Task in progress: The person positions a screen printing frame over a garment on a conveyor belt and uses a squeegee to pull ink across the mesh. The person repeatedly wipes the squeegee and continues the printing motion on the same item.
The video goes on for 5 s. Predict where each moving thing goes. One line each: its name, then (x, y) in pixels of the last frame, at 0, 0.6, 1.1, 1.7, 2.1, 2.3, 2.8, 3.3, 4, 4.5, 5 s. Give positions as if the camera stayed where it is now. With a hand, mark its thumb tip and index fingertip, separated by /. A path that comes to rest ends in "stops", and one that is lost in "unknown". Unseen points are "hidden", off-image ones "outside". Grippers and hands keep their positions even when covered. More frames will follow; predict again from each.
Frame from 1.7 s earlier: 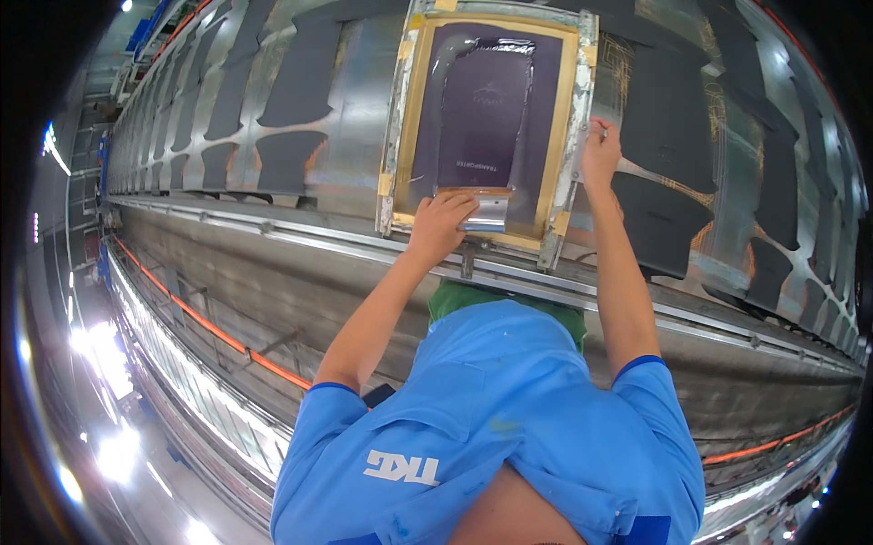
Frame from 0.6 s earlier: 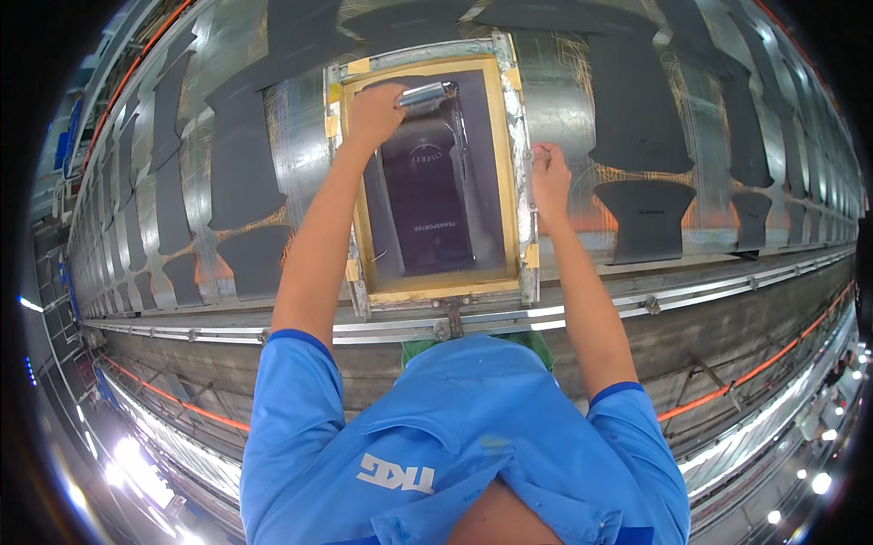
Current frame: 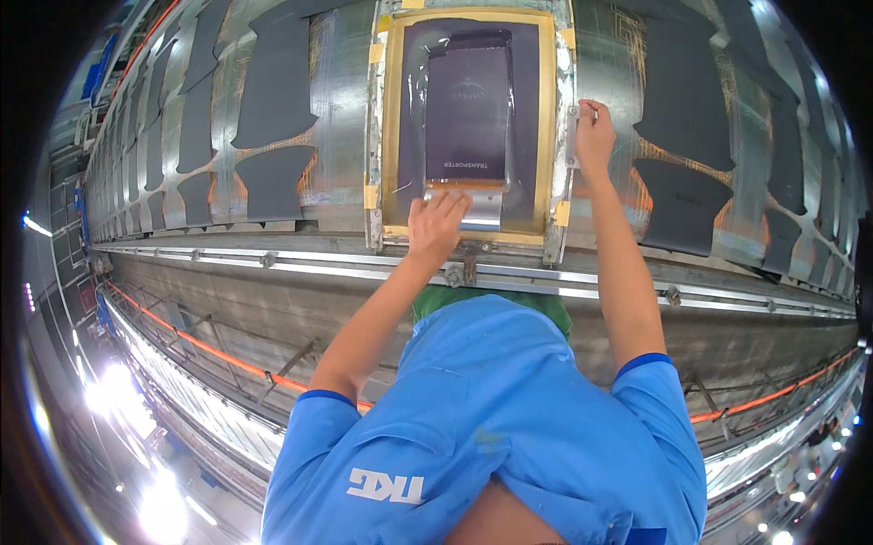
screen printing frame with purple mesh: (469, 123) (468, 122) (469, 122) (362, 122) (291, 135) (298, 138) (300, 136) (298, 138) (300, 139) (304, 135) (306, 133)
metal-handled squeegee: (464, 204) (459, 34) (464, 194) (357, 208) (291, 214) (291, 231) (288, 116) (292, 133) (287, 79) (294, 154) (286, 217)
left hand: (452, 209)/(466, 199) (448, 43)/(457, 34) (452, 201)/(466, 191) (349, 222)/(357, 205) (288, 232)/(290, 211) (288, 247)/(290, 228) (283, 130)/(288, 113) (283, 143)/(291, 131) (278, 89)/(284, 78) (284, 160)/(293, 147) (283, 229)/(284, 211)
right hand: (584, 106)/(582, 107) (583, 113)/(581, 114) (583, 104)/(582, 102) (464, 84)/(468, 82) (366, 100)/(373, 97) (370, 99)/(377, 96) (375, 105)/(383, 104) (373, 104)/(381, 102) (374, 105)/(381, 105) (378, 101)/(385, 101) (368, 85)/(374, 83)

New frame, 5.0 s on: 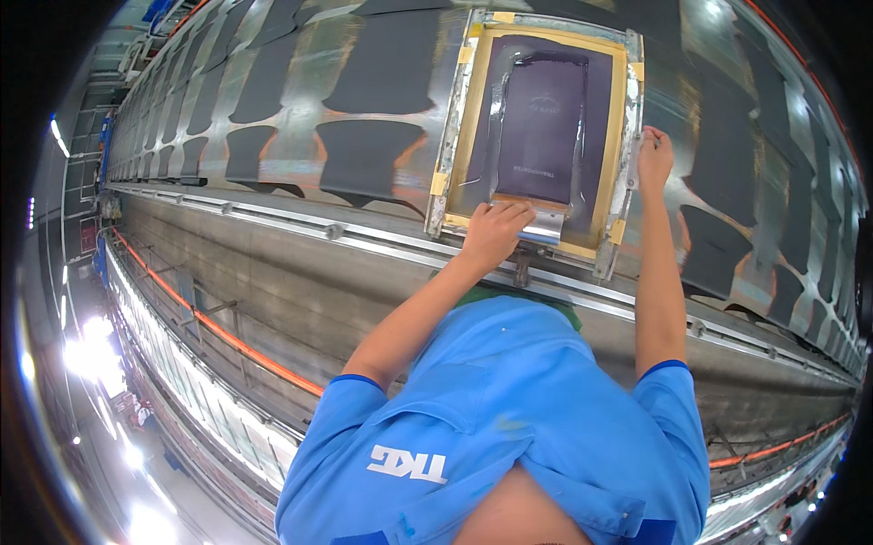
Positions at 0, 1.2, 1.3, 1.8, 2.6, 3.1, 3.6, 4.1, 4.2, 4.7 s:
screen printing frame with purple mesh: (540, 134) (388, 116) (386, 111) (380, 112) (382, 114) (384, 114) (381, 112) (267, 112) (259, 115) (265, 120)
metal-handled squeegee: (528, 218) (361, 172) (366, 138) (383, 77) (383, 62) (373, 118) (350, 182) (254, 171) (246, 172) (243, 185)
left hand: (512, 230)/(530, 211) (354, 186)/(363, 167) (360, 152)/(370, 135) (374, 82)/(386, 74) (372, 68)/(383, 59) (363, 121)/(374, 112) (341, 194)/(349, 174) (249, 187)/(254, 169) (240, 188)/(244, 169) (239, 197)/(242, 179)
right hand: (646, 131)/(643, 130) (475, 97)/(479, 97) (473, 98)/(478, 100) (470, 103)/(473, 106) (471, 102)/(474, 105) (474, 101)/(477, 102) (466, 80)/(471, 79) (316, 91)/(323, 88) (304, 94)/(310, 92) (308, 95)/(313, 94)

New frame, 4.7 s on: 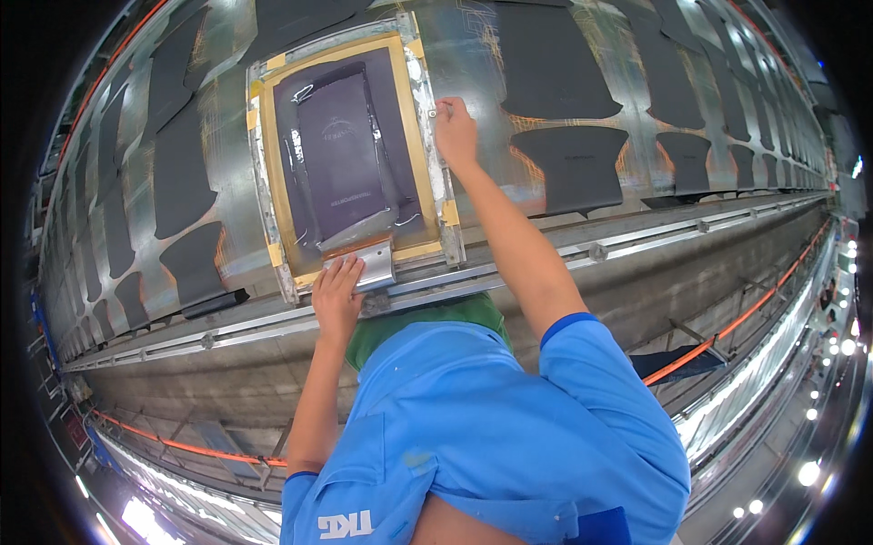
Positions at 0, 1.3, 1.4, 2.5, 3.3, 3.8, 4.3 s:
screen printing frame with purple mesh: (351, 157) (349, 152) (348, 152) (349, 152) (196, 217) stops
metal-handled squeegee: (359, 266) (346, 188) (339, 170) (364, 241) (199, 289) (209, 288) (183, 170)
left hand: (352, 287)/(358, 257) (332, 198)/(344, 182) (327, 180)/(338, 164) (355, 254)/(361, 233) (201, 305)/(197, 286) (211, 299)/(205, 280) (178, 181)/(182, 169)
right hand: (443, 105)/(442, 103) (451, 106)/(451, 106) (450, 106)/(451, 107) (453, 89)/(452, 86) (240, 166)/(247, 161) (247, 168)/(254, 165) (245, 175)/(253, 173)

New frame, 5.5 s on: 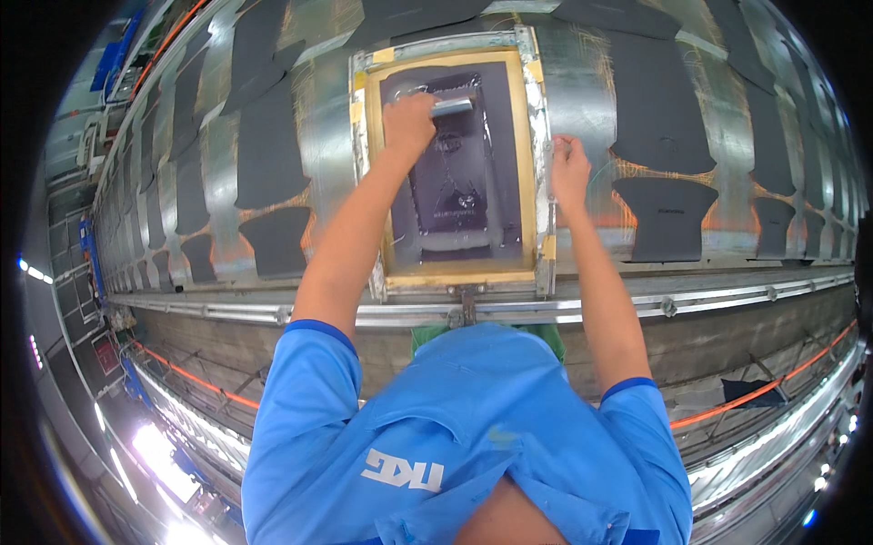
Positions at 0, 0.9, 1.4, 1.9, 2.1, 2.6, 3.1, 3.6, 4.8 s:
screen printing frame with purple mesh: (452, 166) (365, 168) (281, 197) (289, 194) (288, 192) (285, 196) (290, 193) (283, 199) (209, 217)
metal-handled squeegee: (436, 108) (368, 247) (273, 267) (288, 270) (275, 214) (275, 183) (279, 228) (273, 147) (214, 272)
left hand: (423, 114)/(436, 103) (366, 265)/(368, 243) (273, 283)/(271, 266) (287, 283)/(287, 266) (272, 225)/(275, 211) (270, 190)/(275, 178) (273, 233)/(277, 222) (267, 158)/(273, 147) (216, 281)/(213, 269)
right hand: (559, 138)/(559, 139) (460, 121)/(463, 117) (337, 156)/(344, 153) (345, 154)/(353, 151) (345, 158)/(353, 156) (343, 160)/(352, 158) (348, 157)/(355, 154) (342, 163)/(349, 161) (232, 191)/(238, 187)

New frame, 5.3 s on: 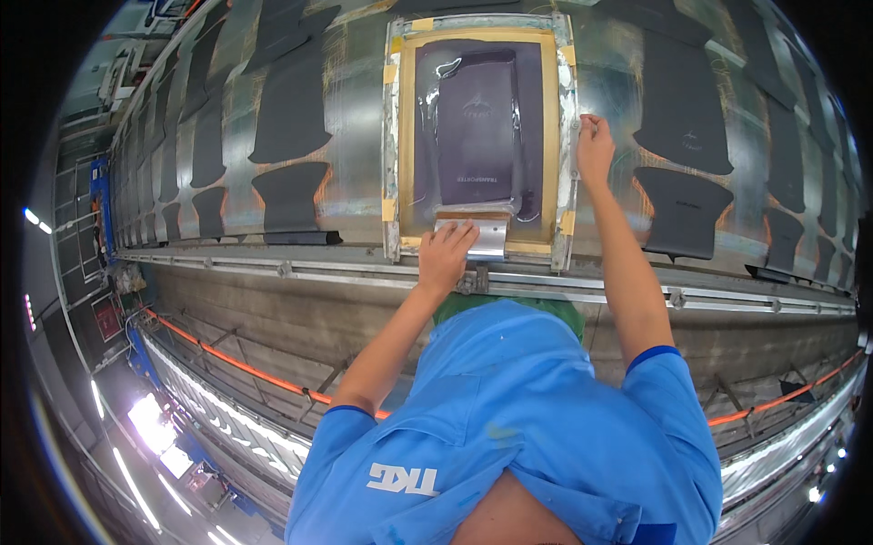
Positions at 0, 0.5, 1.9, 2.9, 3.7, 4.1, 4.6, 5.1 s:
screen printing frame with purple mesh: (480, 136) (478, 136) (482, 134) (337, 145) (316, 156) stops
metal-handled squeegee: (471, 237) (468, 68) (473, 132) (331, 224) (307, 209) (303, 95) (310, 223) (303, 94)
left hand: (459, 247)/(476, 226) (456, 77)/(466, 66) (461, 136)/(476, 125) (325, 237)/(329, 216) (305, 223)/(308, 202) (298, 103)/(305, 89) (307, 223)/(311, 217) (294, 107)/(300, 94)
right hand: (585, 118)/(585, 119) (585, 123)/(583, 124) (587, 120)/(586, 121) (418, 106)/(421, 104) (387, 122)/(394, 122) (384, 124)/(390, 126) (390, 119)/(399, 119) (386, 123)/(394, 124)

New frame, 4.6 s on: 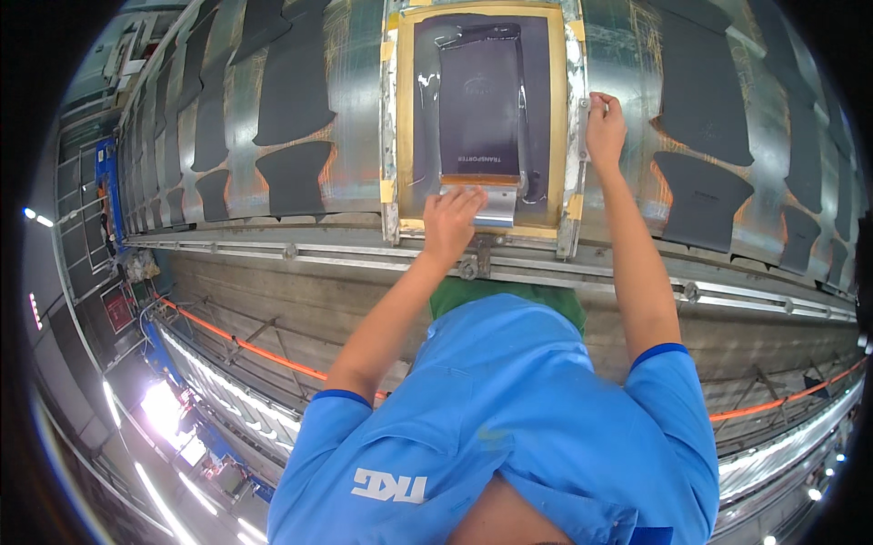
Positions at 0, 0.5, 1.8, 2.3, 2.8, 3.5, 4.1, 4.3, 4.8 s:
screen printing frame with purple mesh: (482, 116) (480, 119) (365, 122) (307, 141) (314, 140) (311, 139) (309, 140) (310, 142) (327, 134)
metal-handled squeegee: (479, 202) (471, 40) (367, 206) (305, 225) (298, 124) (308, 203) (304, 78) (305, 109) (316, 210)
left hand: (473, 202)/(483, 195) (455, 53)/(465, 40) (362, 221)/(367, 199) (305, 239)/(305, 219) (293, 134)/(300, 118) (304, 206)/(310, 199) (295, 86)/(304, 75) (297, 115)/(307, 103) (311, 216)/(315, 204)
right hand: (594, 99)/(594, 101) (593, 103)/(593, 106) (461, 77)/(466, 74) (372, 104)/(379, 102) (381, 108)/(389, 108) (378, 107)/(386, 104) (379, 111)/(386, 111) (378, 109)/(385, 108) (391, 91)/(399, 88)

